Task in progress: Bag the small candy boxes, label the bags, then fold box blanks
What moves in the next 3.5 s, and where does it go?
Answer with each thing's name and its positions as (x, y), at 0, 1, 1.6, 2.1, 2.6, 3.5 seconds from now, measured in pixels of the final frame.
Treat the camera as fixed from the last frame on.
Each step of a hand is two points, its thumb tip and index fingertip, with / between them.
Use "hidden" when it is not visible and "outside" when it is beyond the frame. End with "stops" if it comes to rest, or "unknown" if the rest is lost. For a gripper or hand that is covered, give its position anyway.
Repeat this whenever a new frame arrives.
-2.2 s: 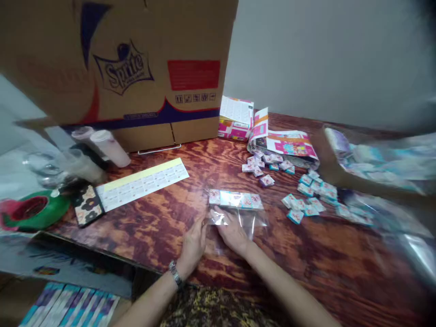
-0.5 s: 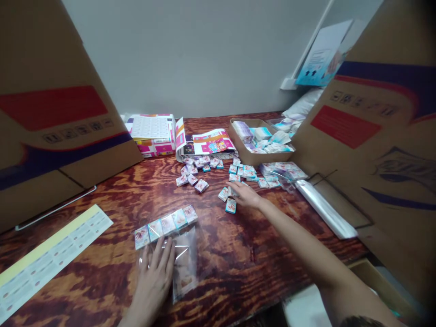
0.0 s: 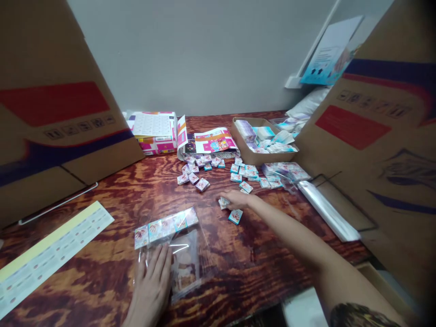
clear plastic bag of candy boxes: (170, 249) (168, 249) (168, 251) (166, 253) (162, 258) (170, 249)
stack of blue candy boxes: (225, 203) (229, 227) (230, 227) (228, 232) (192, 243) (196, 237)
left hand: (164, 274)/(173, 252) (171, 270)/(176, 249) (172, 268)/(178, 248) (173, 259)/(181, 238) (169, 262)/(181, 243) (192, 254)/(198, 239)
right hand: (228, 206)/(217, 198) (229, 239)/(220, 213) (236, 237)/(229, 225) (235, 248)/(229, 232) (193, 263)/(186, 246) (185, 308)/(178, 296)

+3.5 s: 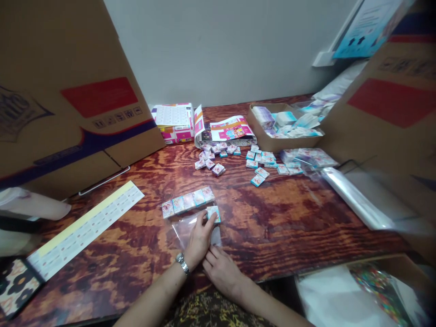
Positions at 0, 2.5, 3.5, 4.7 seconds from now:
clear plastic bag of candy boxes: (191, 221) (187, 231) stops
pile of loose candy boxes: (213, 156) (236, 182) (237, 177) (237, 177)
right hand: (204, 268)/(198, 258) (237, 169)/(236, 161) (223, 200)/(227, 185) (231, 207)/(229, 195)

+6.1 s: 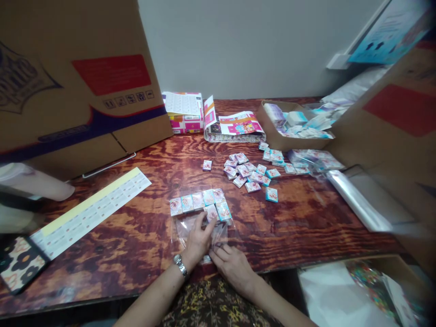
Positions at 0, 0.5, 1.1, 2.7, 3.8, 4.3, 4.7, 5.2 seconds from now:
stack of blue candy boxes: hidden hidden hidden (253, 168) (255, 211) (255, 213) (258, 221) (201, 230)
left hand: (208, 229)/(215, 218) (208, 228)/(215, 216) (210, 228)/(216, 215) (207, 228)/(215, 217) (215, 232)/(215, 217) (207, 230)/(215, 217) (208, 234)/(210, 217) (193, 235)/(197, 222)
right hand: (215, 260)/(210, 253) (215, 254)/(210, 247) (224, 235)/(219, 225) (251, 174)/(252, 163) (259, 217)/(255, 205) (254, 221)/(256, 208) (258, 234)/(260, 217) (202, 243)/(199, 226)

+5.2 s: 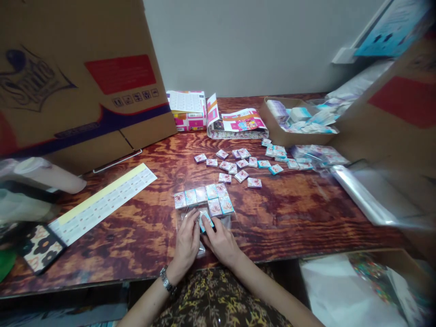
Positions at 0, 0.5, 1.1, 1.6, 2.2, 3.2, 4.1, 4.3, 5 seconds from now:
stack of blue candy boxes: (205, 220) (206, 220) (205, 221) (204, 223) (205, 221) (204, 209) stops
stack of purple candy boxes: hidden hidden hidden hidden hidden hidden hidden (252, 180) (229, 170)
left hand: (198, 224)/(201, 212) (206, 239)/(208, 223) (204, 236)/(204, 221) (203, 236)/(204, 222) (204, 236)/(207, 220) (202, 221)/(207, 208) (200, 222)/(208, 207) (203, 220)/(208, 207) (204, 219)/(208, 207)
right hand: (206, 232)/(203, 217) (215, 246)/(211, 240) (218, 232)/(216, 218) (216, 235)/(210, 224) (216, 235)/(209, 221) (216, 234)/(210, 226) (226, 224)/(219, 221) (252, 185)/(251, 171) (230, 178)/(226, 166)

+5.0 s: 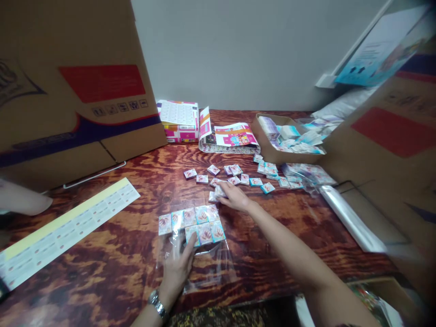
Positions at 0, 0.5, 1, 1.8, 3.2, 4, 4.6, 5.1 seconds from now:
stack of purple candy boxes: (220, 191) (229, 201) (233, 206) (237, 214) (179, 253) (180, 241) stops
left hand: (190, 250)/(195, 235) (190, 250)/(196, 236) (191, 249)/(196, 235) (191, 253)/(194, 235) (175, 275)/(183, 255) (176, 256)/(183, 238) (175, 257)/(186, 240) (186, 254)/(188, 240)
right hand: (221, 199)/(217, 186) (230, 209)/(223, 192) (240, 213)/(233, 198) (241, 225)/(239, 208) (191, 289)/(186, 280) (191, 292)/(186, 284) (253, 183)/(255, 173) (255, 186)/(257, 178)

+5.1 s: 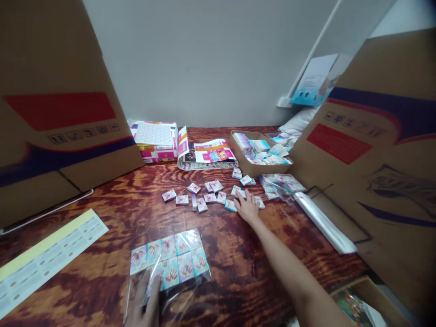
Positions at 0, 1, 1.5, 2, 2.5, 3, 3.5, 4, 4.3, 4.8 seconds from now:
clear plastic bag of candy boxes: (170, 271) (170, 278) (171, 279) (169, 278) (169, 278) (170, 279) (168, 287) stops
stack of blue candy boxes: (232, 205) (240, 240) (238, 219) (230, 255) (230, 263) (228, 262) (231, 278) outside (142, 325) (137, 313)
small blue candy box: hidden (240, 220) (235, 227) (230, 235) stops
small blue candy box: (259, 203) (253, 222) stops
left hand: (161, 297)/(161, 279) (153, 299)/(160, 278) (154, 299)/(160, 279) (153, 301)/(159, 278) (154, 301)/(159, 279) (154, 303)/(159, 278) outside/(151, 294) outside/(135, 318) outside/(128, 315) outside/(119, 318)
right hand: (235, 200)/(237, 192) (241, 249)/(232, 232) (239, 226)/(230, 208) (231, 266)/(221, 237) (240, 274)/(231, 257) (235, 276)/(227, 259) (240, 296)/(234, 278) outside outside/(136, 319) outside/(133, 309)

